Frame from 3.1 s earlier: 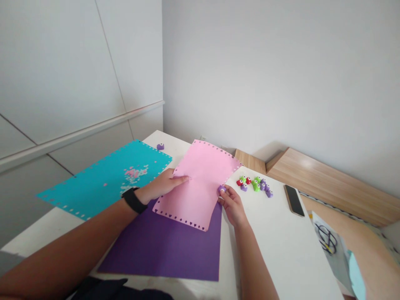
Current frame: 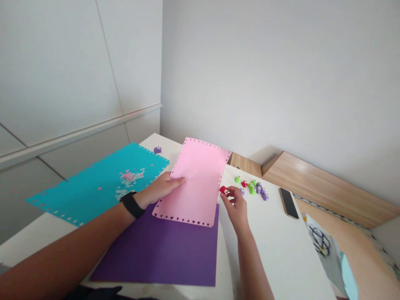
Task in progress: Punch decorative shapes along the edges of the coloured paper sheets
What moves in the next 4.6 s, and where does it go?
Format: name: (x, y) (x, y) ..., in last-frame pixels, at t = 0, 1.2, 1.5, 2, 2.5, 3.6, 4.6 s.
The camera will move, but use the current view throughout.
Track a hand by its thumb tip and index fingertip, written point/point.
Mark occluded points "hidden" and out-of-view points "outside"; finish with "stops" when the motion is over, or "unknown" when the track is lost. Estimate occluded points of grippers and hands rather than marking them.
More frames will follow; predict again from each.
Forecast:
left hand: (187, 181)/(187, 177) (188, 181)/(189, 178) (188, 181)/(188, 178) (187, 180)/(185, 179) (188, 184)/(189, 179) (189, 184)/(189, 185) (190, 183)/(190, 183)
right hand: (225, 193)/(227, 189) (223, 193)/(227, 191) (220, 194)/(225, 192) (220, 196)/(225, 193) (221, 196)/(227, 192) (224, 197)/(227, 195) (219, 202)/(221, 193)

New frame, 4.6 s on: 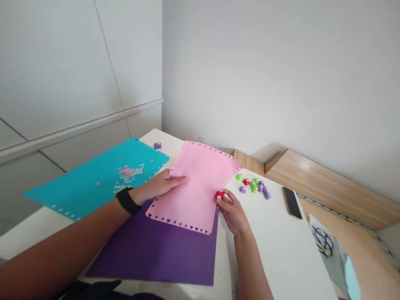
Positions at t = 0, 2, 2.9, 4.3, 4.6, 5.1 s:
pink paper sheet: (194, 185) hidden (195, 184) (195, 199) (192, 189) (189, 192)
purple craft punch: (242, 189) (242, 189) (242, 189) hidden (241, 190) (228, 196)
right hand: (219, 200)/(221, 192) (219, 197)/(220, 192) (219, 196)/(219, 192) (235, 176)/(232, 175) (243, 193)/(243, 186) (234, 191)/(234, 185)

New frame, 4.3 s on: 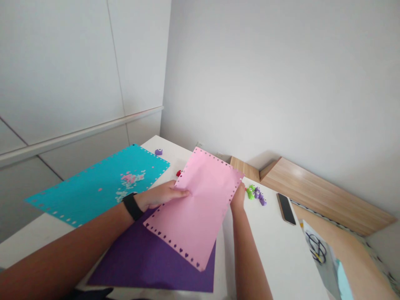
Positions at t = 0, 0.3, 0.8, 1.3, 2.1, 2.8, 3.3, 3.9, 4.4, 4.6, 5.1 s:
pink paper sheet: (197, 204) (193, 195) (189, 198) (190, 199) (194, 197) (199, 194) stops
purple craft punch: hidden (239, 196) (226, 202) (226, 206) (228, 201) (230, 202) (228, 203) (227, 204) (220, 205) stops
left hand: (191, 194)/(195, 192) (188, 187)/(190, 187) (184, 189)/(185, 183) (185, 189)/(187, 183) (189, 188)/(189, 176) (192, 189)/(193, 183) (192, 188)/(191, 184) (193, 188)/(192, 183) (193, 187)/(192, 183) (193, 188)/(194, 184) (193, 188)/(193, 187)
right hand: (233, 182)/(230, 181) (240, 199)/(241, 192) (232, 196)/(231, 191) (223, 208)/(221, 203) (230, 203)/(231, 198) (229, 206)/(230, 198) (229, 209)/(229, 200) (229, 210)/(226, 201) (223, 210)/(223, 202) (224, 207)/(225, 200) (224, 204)/(219, 204)

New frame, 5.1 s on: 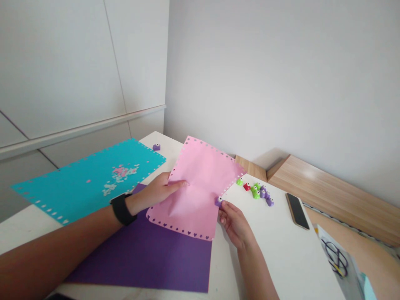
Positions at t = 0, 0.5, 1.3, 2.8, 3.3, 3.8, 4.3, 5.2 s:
pink paper sheet: (195, 188) (195, 189) (195, 189) (194, 188) (194, 186) (193, 185) (193, 180) (178, 155)
purple craft punch: (219, 202) (219, 205) (220, 205) (220, 203) (222, 201) (229, 199) (232, 196) (196, 182)
left hand: (187, 183)/(188, 183) (188, 184)/(189, 182) (189, 184)/(189, 184) (188, 184)/(188, 181) (187, 183)/(189, 179) (186, 181)/(188, 176) (185, 177)/(186, 174) (175, 162)/(175, 157)
right hand: (223, 203)/(218, 203) (221, 207)/(220, 202) (219, 208)/(218, 202) (219, 205)/(219, 201) (220, 204)/(220, 200) (235, 198)/(232, 196) (229, 195)/(229, 194) (237, 175)/(237, 171)

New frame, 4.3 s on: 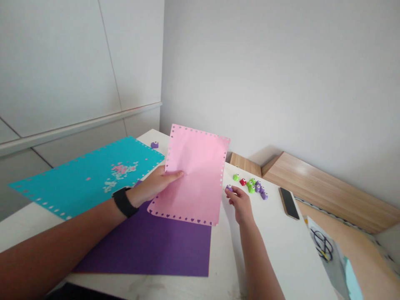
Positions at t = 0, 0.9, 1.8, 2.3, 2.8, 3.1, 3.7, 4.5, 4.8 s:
pink paper sheet: (192, 176) (177, 152) (188, 169) (193, 177) stops
purple craft punch: (229, 189) (195, 178) hidden hidden hidden hidden hidden hidden hidden
green craft punch: (236, 178) (237, 174) (236, 173) (226, 192) (226, 193) (224, 194) stops
left hand: (184, 173)/(185, 170) (174, 159)/(174, 154) (180, 169)/(181, 165) (185, 175)/(185, 172) stops
right hand: (227, 189)/(227, 188) (233, 171)/(233, 167) (234, 174)/(236, 171) (224, 196)/(228, 189) (226, 198)/(227, 191) (225, 198)/(226, 191) stops

